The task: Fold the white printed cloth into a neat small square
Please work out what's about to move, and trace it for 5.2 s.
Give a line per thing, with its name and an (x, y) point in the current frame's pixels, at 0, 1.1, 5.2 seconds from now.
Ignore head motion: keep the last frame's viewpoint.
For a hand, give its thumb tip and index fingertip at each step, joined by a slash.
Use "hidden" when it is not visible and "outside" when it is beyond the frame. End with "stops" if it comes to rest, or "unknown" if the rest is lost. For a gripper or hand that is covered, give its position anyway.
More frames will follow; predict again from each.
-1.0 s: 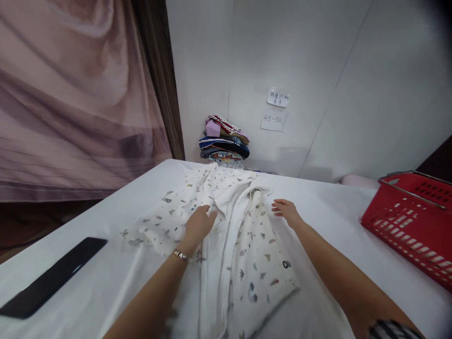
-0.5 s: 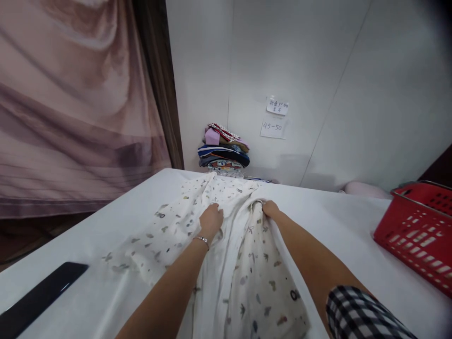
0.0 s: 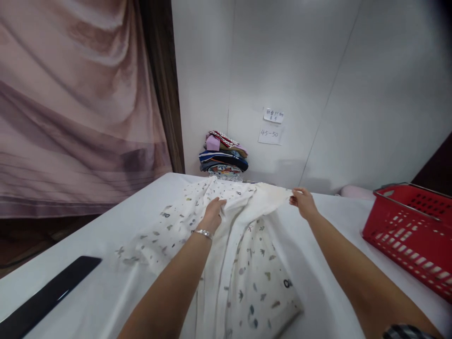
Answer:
white printed cloth: (226, 240) (224, 246) (253, 237)
left hand: (226, 198)/(222, 192) (268, 255)/(267, 255) (106, 280)/(121, 275)
right hand: (289, 190)/(293, 190) (285, 260)/(276, 257) unknown

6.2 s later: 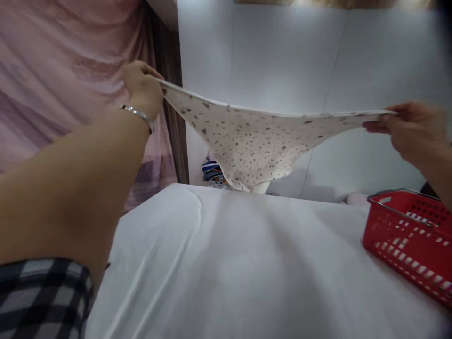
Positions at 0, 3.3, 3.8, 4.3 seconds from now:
white printed cloth: (254, 141) (234, 249) (238, 254) (244, 255)
left hand: (162, 77)/(163, 74) (303, 244)/(303, 249) (312, 258)/(310, 257) (335, 289)/(326, 297)

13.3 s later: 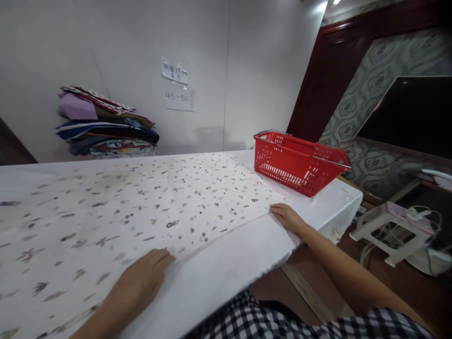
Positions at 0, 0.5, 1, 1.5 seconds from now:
white printed cloth: (138, 207) (133, 213) (154, 215) (153, 208)
left hand: (156, 270)/(173, 263) (153, 280)/(173, 272) (157, 290)/(169, 283) outside
right hand: (273, 214)/(267, 211) (259, 196)/(256, 192) unknown

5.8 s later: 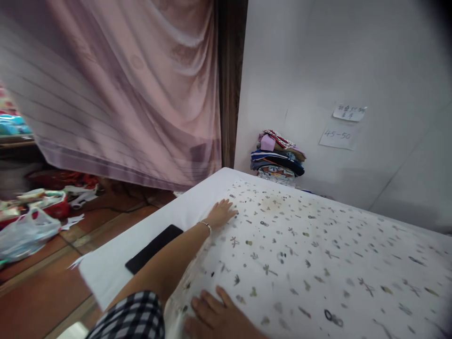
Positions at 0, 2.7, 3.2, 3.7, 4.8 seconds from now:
white printed cloth: (321, 259) hidden hidden (314, 260) (310, 262)

